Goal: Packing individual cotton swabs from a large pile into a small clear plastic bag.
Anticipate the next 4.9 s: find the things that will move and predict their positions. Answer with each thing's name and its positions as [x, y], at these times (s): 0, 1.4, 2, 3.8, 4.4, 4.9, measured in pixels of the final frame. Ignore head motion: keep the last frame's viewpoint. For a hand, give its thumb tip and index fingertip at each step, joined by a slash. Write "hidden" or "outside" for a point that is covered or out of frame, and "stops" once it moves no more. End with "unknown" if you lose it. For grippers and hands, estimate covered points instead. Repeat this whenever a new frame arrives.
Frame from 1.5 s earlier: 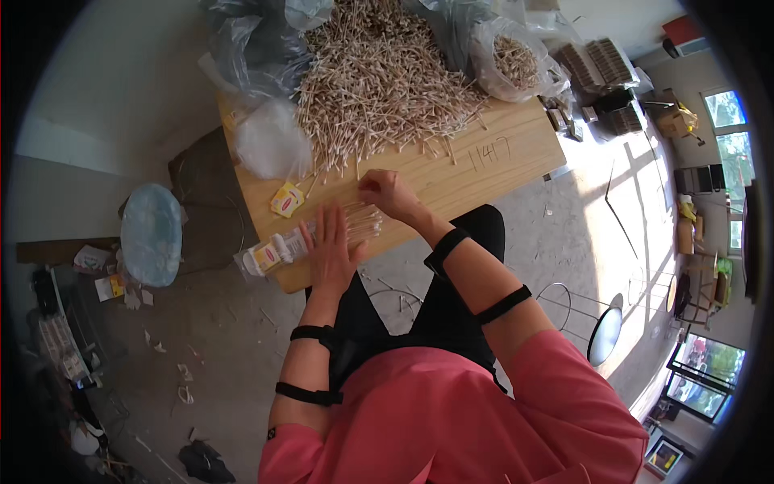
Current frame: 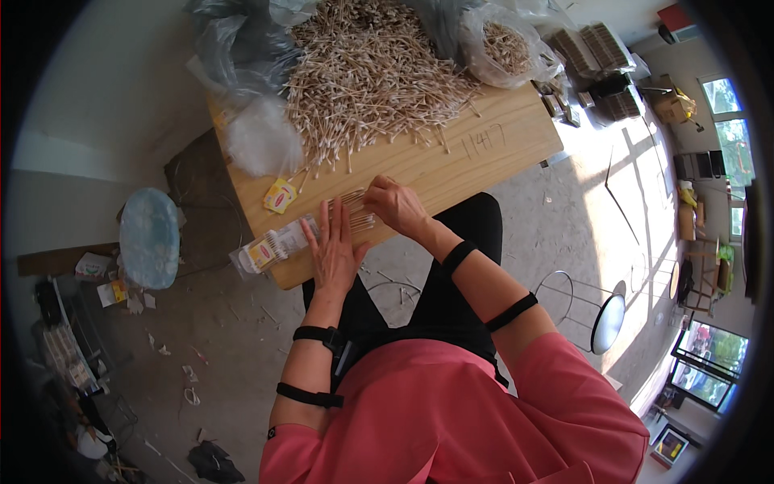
bunch of cotton swabs: [354, 212] [349, 210] [340, 215] [331, 218] [339, 217] [325, 226]
left hand: [366, 244]/[343, 205] [342, 204]/[321, 180] [323, 207]/[304, 186] [332, 226]/[314, 209] [304, 267]/[259, 236] [305, 267]/[265, 233]
right hand: [366, 208]/[368, 203] [365, 194]/[356, 178] [355, 197]/[342, 187] [346, 224]/[328, 199] [340, 229]/[327, 202] [324, 239]/[310, 212]

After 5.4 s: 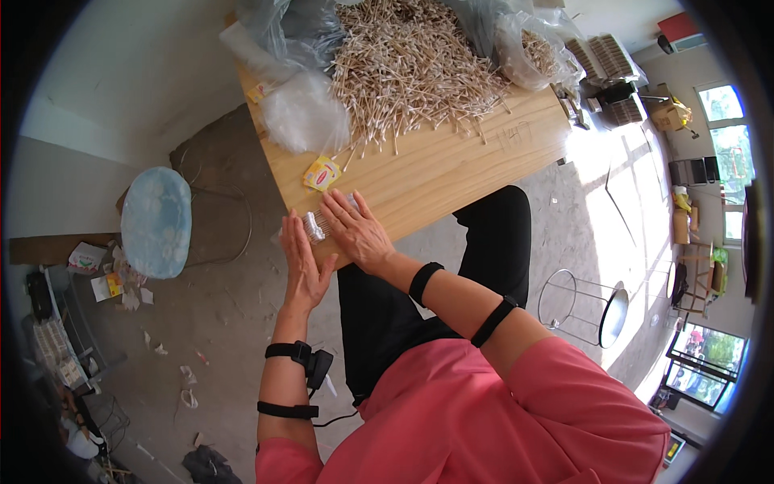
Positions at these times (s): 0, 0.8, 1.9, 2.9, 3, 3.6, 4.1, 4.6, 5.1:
small clear plastic bag with yellow label: [302, 229] [302, 238] [295, 239] [295, 238] [294, 238] [287, 240] [293, 238] [291, 238] [285, 239]
bunch of cotton swabs: [350, 215] [330, 222] [305, 233] [299, 238] [298, 239] [294, 239] [297, 237] [292, 239] [285, 239]
left hand: [337, 253]/[297, 216] [276, 230]/[291, 239] [291, 239]/[297, 231] [274, 236]/[286, 236] [274, 236]/[285, 236] [302, 227]/[299, 226] [296, 233]/[298, 232] stops

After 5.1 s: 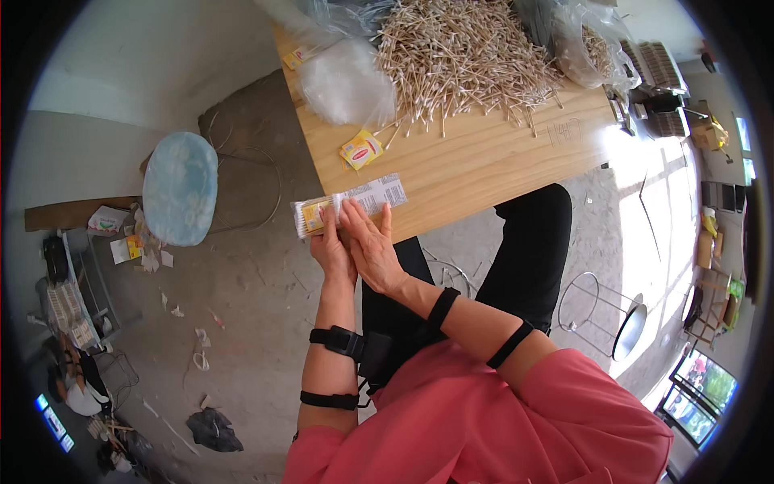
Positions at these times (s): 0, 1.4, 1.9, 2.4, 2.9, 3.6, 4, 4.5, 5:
small clear plastic bag with yellow label: [318, 214] [316, 216] [320, 213] [318, 213] [320, 214] [315, 216] [315, 215] [309, 216] [317, 233]
bunch of cotton swabs: [318, 214] [317, 216] [320, 215] [318, 215] [320, 214] [315, 216] [315, 215] [309, 216] [317, 236]
left hand: [326, 206]/[332, 202] [321, 206]/[335, 200] [314, 206]/[329, 199] [317, 204]/[331, 197] [312, 208]/[320, 202] [305, 212]/[299, 204] [309, 208]/[316, 201] [291, 214]/[300, 201] [294, 237]/[315, 211]
right hand: [353, 241]/[346, 206] [351, 234]/[339, 212] [351, 208]/[356, 187] [352, 231]/[340, 204] [350, 224]/[339, 194] [356, 227]/[355, 187] [350, 230]/[347, 197] [423, 234]/[432, 194] [358, 247]/[362, 218]

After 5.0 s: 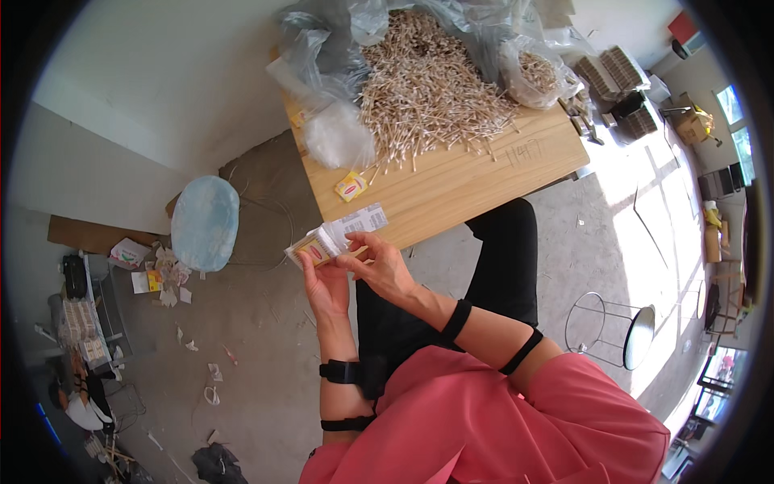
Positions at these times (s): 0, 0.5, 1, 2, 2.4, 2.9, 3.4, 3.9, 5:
small clear plastic bag with yellow label: [314, 249] [418, 221] [434, 205] [440, 214] [441, 213] [440, 213] [473, 224] [543, 222] [578, 273]
bunch of cotton swabs: [314, 252] [421, 224] hidden hidden hidden hidden [473, 227] [542, 225] [578, 276]
left hand: [297, 253]/[314, 234] [407, 223]/[396, 199] [435, 208]/[433, 202] [439, 216]/[438, 213] [440, 217]/[439, 213] [437, 218]/[438, 214] [461, 226]/[458, 223] [527, 219]/[523, 211] [568, 265]/[570, 259]
right hand: [346, 257]/[350, 237] [442, 213]/[443, 208] [442, 208]/[444, 202] [450, 217]/[454, 213] [451, 219]/[451, 213] [449, 213]/[447, 211] [490, 217]/[486, 211] [569, 208]/[558, 210] [583, 266]/[591, 259]

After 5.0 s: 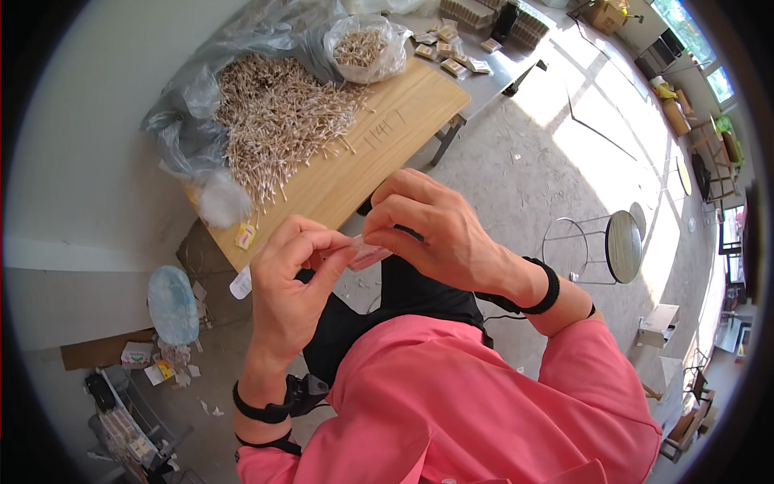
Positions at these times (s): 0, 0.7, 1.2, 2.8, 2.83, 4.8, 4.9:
small clear plastic bag with yellow label: [366, 252] [370, 249] [375, 253] [386, 280] [388, 283] [284, 290] [293, 288]
bunch of cotton swabs: [368, 255] [371, 252] [375, 256] [386, 281] [388, 284] [289, 294] [298, 292]
left hand: [349, 249]/[344, 244] [348, 247]/[344, 247] [351, 259]/[347, 256] [383, 290]/[382, 290] [383, 292]/[382, 293] [258, 295]/[256, 297] [271, 293]/[268, 294]
right hand: [374, 241]/[378, 230] [383, 236]/[385, 226] [389, 250]/[380, 238] [406, 286]/[412, 280] [407, 288]/[412, 280] [526, 215]/[516, 199] [510, 228]/[505, 213]

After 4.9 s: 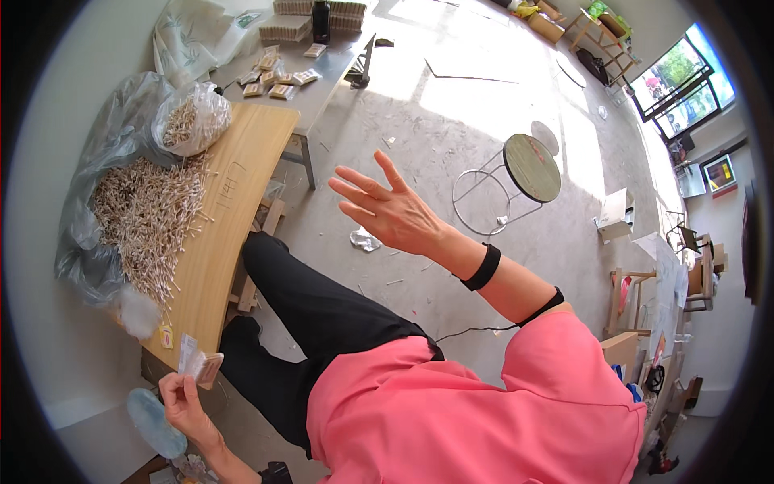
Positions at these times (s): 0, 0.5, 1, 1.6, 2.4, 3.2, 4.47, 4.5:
small clear plastic bag with yellow label: [203, 367] [249, 336] [209, 298] [202, 296] [171, 319] [192, 313] hidden hidden
bunch of cotton swabs: [209, 369] [252, 340] [212, 299] [196, 306] [171, 319] [192, 313] hidden hidden
left hand: [188, 378]/[187, 380] [226, 336]/[221, 331] [200, 300]/[197, 294] [199, 299]/[196, 297] [165, 317]/[148, 307] [181, 328]/[184, 309] [184, 336]/[184, 338] [175, 344]/[174, 347]
right hand: [367, 221]/[352, 210] [250, 319]/[235, 305] [206, 294]/[205, 288] [210, 286]/[204, 289] [186, 314]/[174, 315] [201, 288]/[201, 284] [283, 120]/[281, 122] [283, 139]/[281, 141]

